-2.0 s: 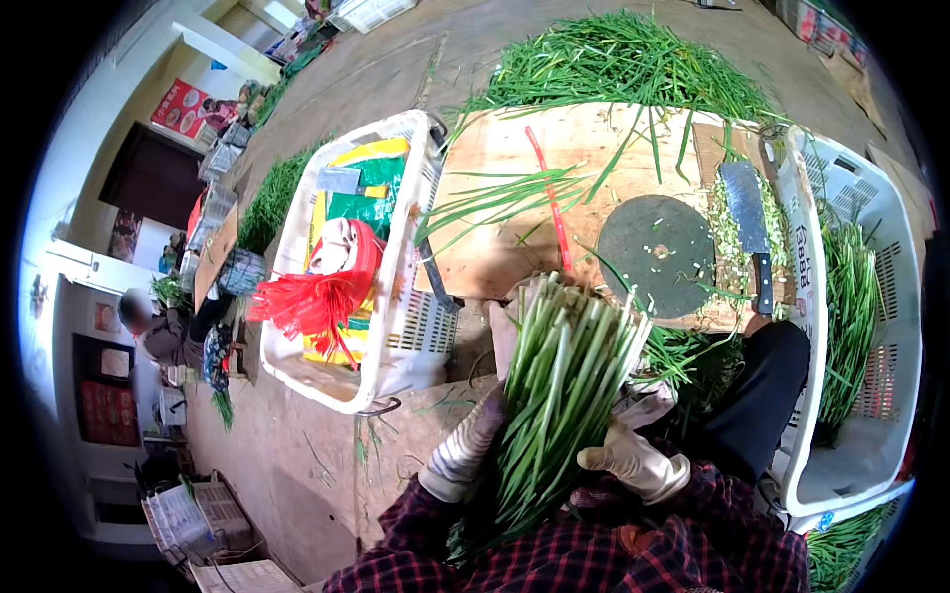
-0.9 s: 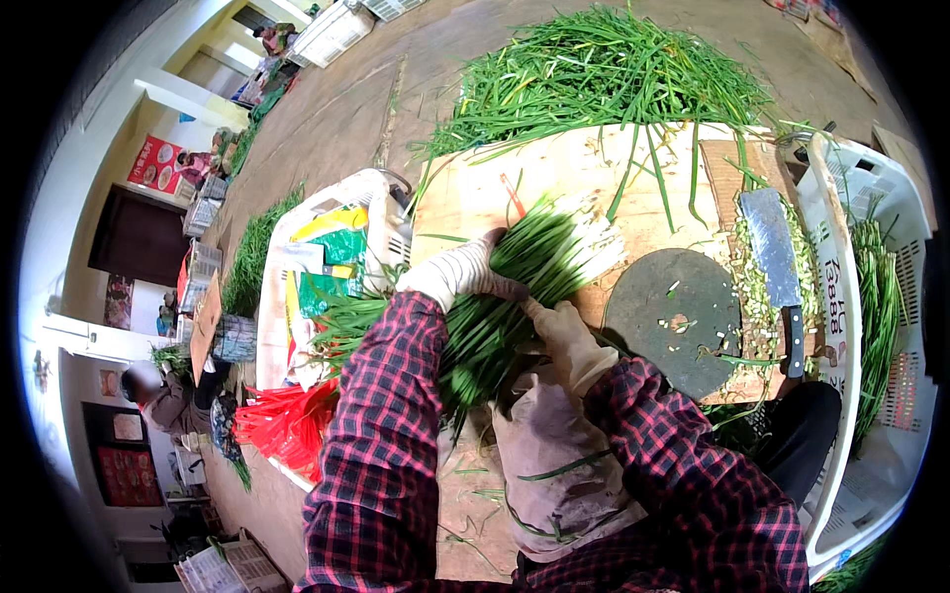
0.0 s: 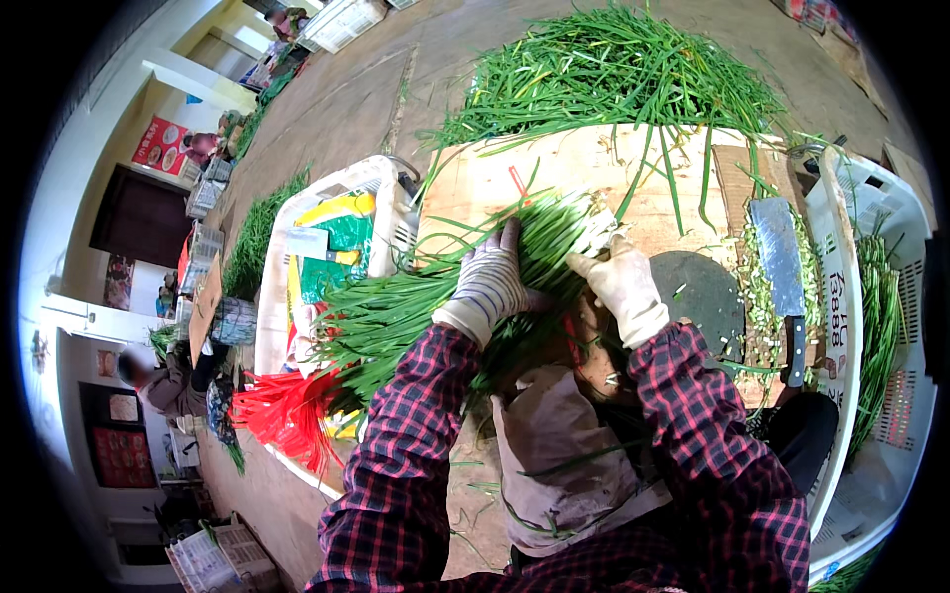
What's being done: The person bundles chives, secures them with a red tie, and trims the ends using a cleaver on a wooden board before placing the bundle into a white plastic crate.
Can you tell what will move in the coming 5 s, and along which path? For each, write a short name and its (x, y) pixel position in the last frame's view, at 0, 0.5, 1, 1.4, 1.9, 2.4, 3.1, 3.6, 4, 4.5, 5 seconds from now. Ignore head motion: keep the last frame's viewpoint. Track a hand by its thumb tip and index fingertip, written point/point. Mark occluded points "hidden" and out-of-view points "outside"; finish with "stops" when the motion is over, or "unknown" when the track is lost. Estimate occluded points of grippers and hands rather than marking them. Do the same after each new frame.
bundle of green chives: (472, 294) (469, 296) (475, 293) (467, 299) (455, 304) (468, 304) (461, 310) (470, 304) (464, 304) (486, 295) (470, 301)
left hand: (546, 305)/(510, 219) (548, 311)/(510, 220) (536, 306)/(508, 224) (536, 296)/(514, 223) (517, 294)/(508, 228) (545, 322)/(524, 221) (569, 299)/(534, 228) (582, 300)/(545, 229) (582, 303)/(518, 221) (598, 299)/(540, 224) (586, 303)/(544, 246)
right hand: (578, 256)/(600, 251) (578, 235)/(583, 233) (639, 217)/(641, 212) (584, 348)/(589, 329) (606, 330)/(620, 320) (615, 342)/(610, 347) (640, 458)/(646, 432) (529, 193)/(524, 178) (561, 213)/(559, 211) (665, 160)/(660, 158) (580, 212)/(573, 197)

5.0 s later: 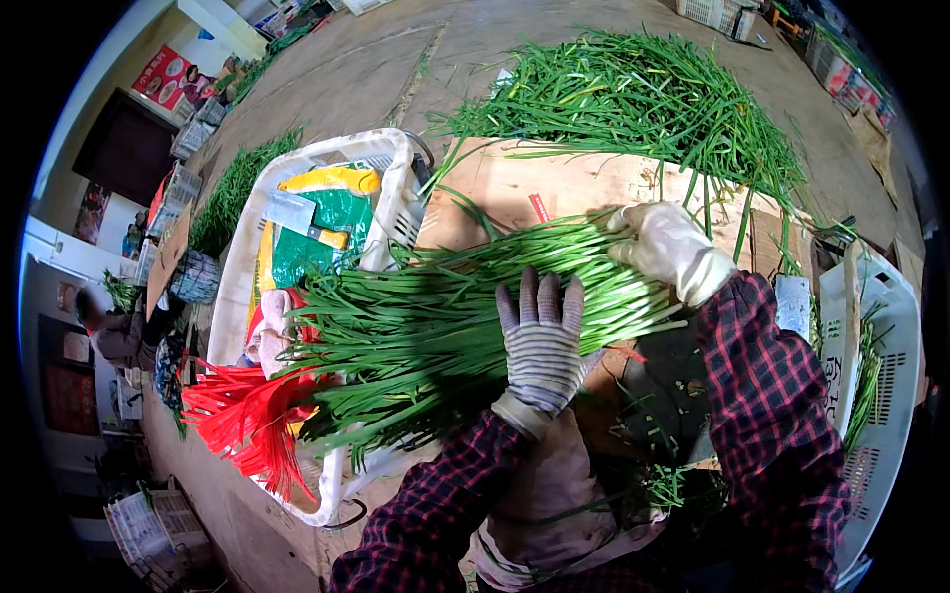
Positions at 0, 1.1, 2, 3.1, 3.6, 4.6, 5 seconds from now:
left hand: (602, 344)/(575, 275) (579, 346)/(566, 302) (595, 347)/(582, 284) (592, 342)/(571, 279) (596, 331)/(584, 286) (591, 342)/(586, 279) (582, 329)/(581, 287)
right hand: (620, 246)/(614, 228) (532, 270)/(534, 277) (612, 189)/(618, 183) (564, 213)/(576, 200) (535, 270)/(528, 253) (516, 217)/(516, 219) (560, 258)/(580, 253)

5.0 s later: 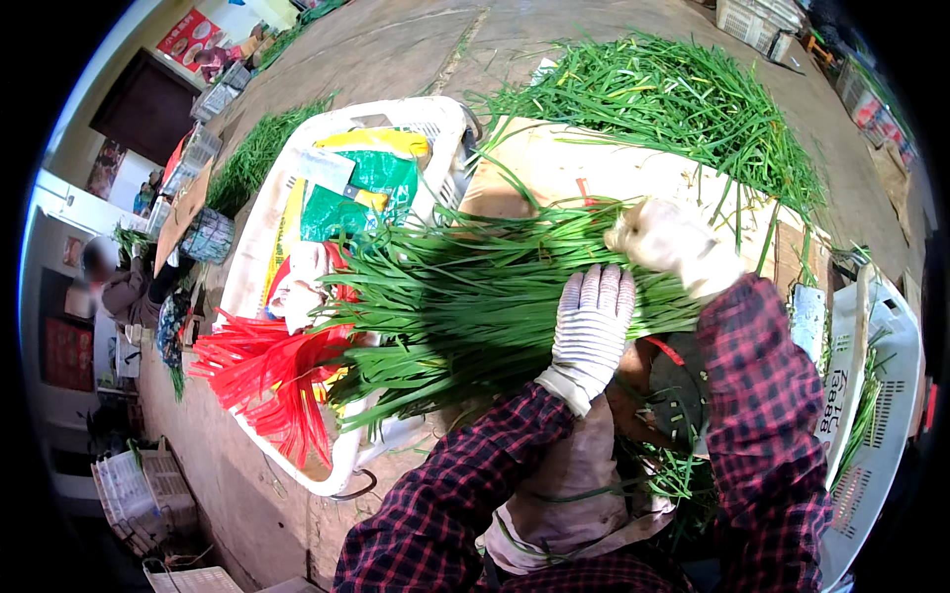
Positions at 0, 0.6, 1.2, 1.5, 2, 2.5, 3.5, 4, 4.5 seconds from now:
left hand: (621, 313)/(625, 272) (624, 316)/(628, 276) (629, 334)/(624, 273) (634, 330)/(628, 270) (629, 327)/(627, 264) (625, 325)/(618, 260) (624, 333)/(622, 273) (630, 337)/(626, 257) (636, 337)/(627, 264)
right hand: (611, 240)/(628, 239) (604, 220)/(614, 233) (849, 99)/(773, 63) (747, 180)/(755, 190) (789, 295)/(749, 261) (728, 275)/(720, 294) (725, 205)/(723, 182) (665, 286)/(674, 297) (654, 253)/(652, 234)

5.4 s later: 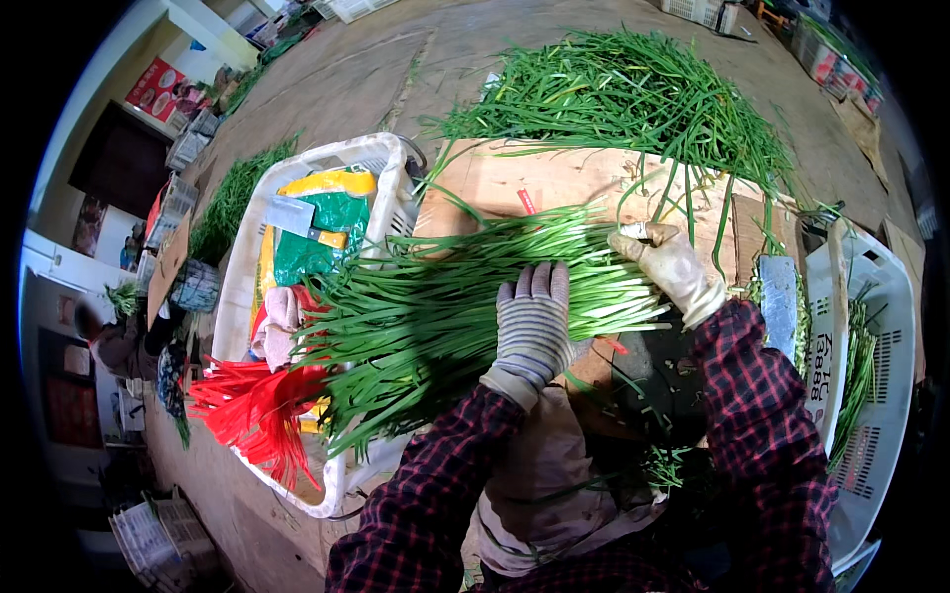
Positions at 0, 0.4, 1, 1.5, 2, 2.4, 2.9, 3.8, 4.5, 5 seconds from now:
bundle of green chives: (475, 317) (472, 316) (472, 316) (480, 314) (475, 317) (482, 315) (486, 304) (495, 320) (536, 349) (544, 349)
red tie strip: (527, 203) (527, 203) (527, 203) (527, 203) (527, 203) (527, 203) (527, 203) (611, 255) (659, 284) (665, 283)
left hand: (586, 332)/(560, 263) (583, 332)/(553, 260) (582, 333)/(554, 264) (591, 333)/(556, 253) (583, 335)/(556, 274) (590, 340)/(561, 276) (599, 323)/(570, 251) (608, 345)/(582, 282) (621, 384)/(628, 310) (628, 395)/(637, 315)
right hand: (612, 240)/(615, 239) (601, 230)/(609, 234) (640, 209)/(652, 213) (592, 245)/(599, 253) (604, 244)/(604, 243) (609, 258)/(592, 247) (587, 224)/(573, 205) (604, 274)/(622, 267) (647, 269)/(652, 284) (661, 269)/(669, 269)

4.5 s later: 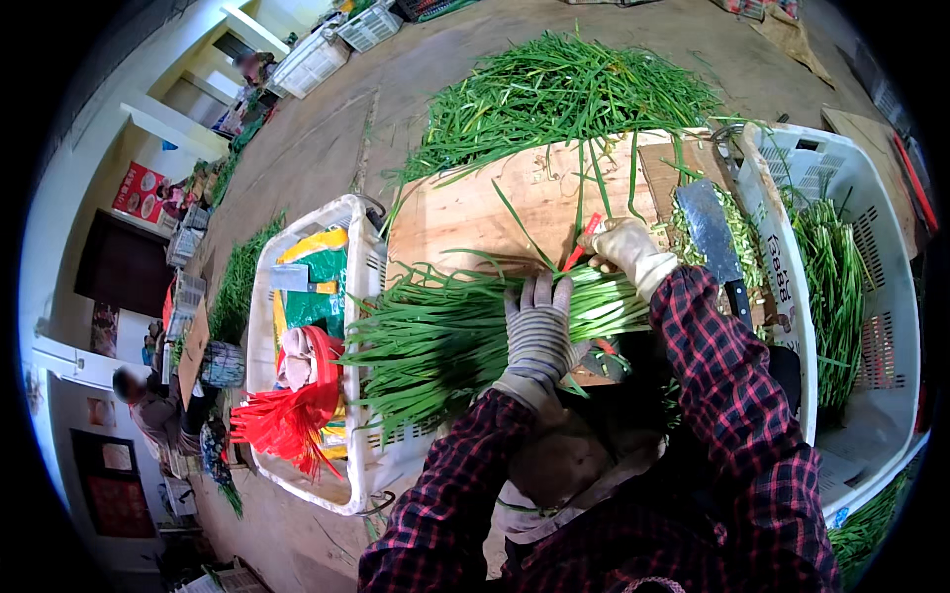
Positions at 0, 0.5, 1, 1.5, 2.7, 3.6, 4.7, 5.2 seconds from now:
red tie strip: (580, 246) (582, 241) (576, 253) (577, 284) (575, 295) (576, 285) (570, 284) (565, 292)
left hand: (583, 342)/(564, 276) (592, 350)/(568, 277) (593, 348)/(567, 280) (591, 340)/(564, 276) (561, 277)/(553, 247) (536, 279)/(526, 270) (563, 276)/(571, 273) (565, 287)/(562, 277)
right hand: (577, 238)/(587, 250) (586, 234)/(597, 233) (577, 255)/(587, 251) (632, 291)/(628, 272) (581, 315)/(583, 302) (583, 324)/(587, 314) (575, 298)/(583, 288) (579, 303)/(586, 292)

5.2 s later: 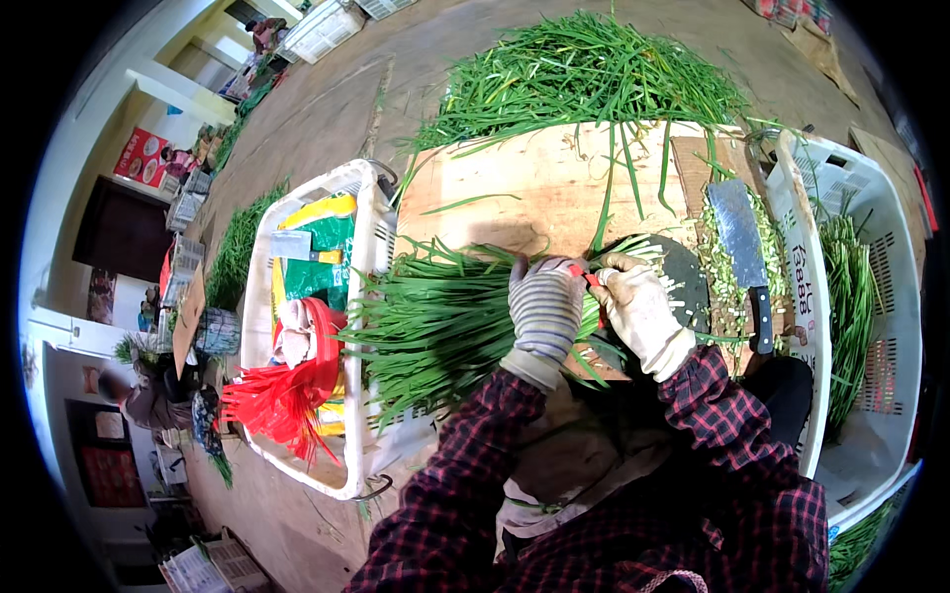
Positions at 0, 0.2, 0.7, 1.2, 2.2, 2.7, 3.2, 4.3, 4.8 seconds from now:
bundle of green chives: (502, 311) (498, 314) (500, 312) (493, 312) (502, 297) (507, 301) (585, 165) (563, 223) (567, 223)
red tie strip: (591, 280) (556, 277) (566, 278) (559, 277) (589, 302) (588, 317) (690, 164) (610, 246) hidden
black-handled cleaver: (742, 252) (742, 252) (742, 252) (742, 252) (742, 252) (742, 252) (742, 252) (731, 247) (761, 239)
left hand: (583, 274)/(580, 263) (566, 279)/(563, 268) (571, 288)/(569, 280) (570, 291)/(565, 286) (580, 286)/(585, 280) (583, 297)/(584, 289) (677, 172)/(665, 153) (607, 249)/(599, 231) (618, 270)/(661, 212)
right hand: (597, 292)/(605, 281) (567, 301)/(575, 296) (580, 283)/(586, 280) (574, 278)/(581, 279) (576, 263)/(571, 258) (562, 262)/(563, 264) (731, 217)/(732, 206) (734, 308)/(746, 295) (753, 314)/(758, 305)

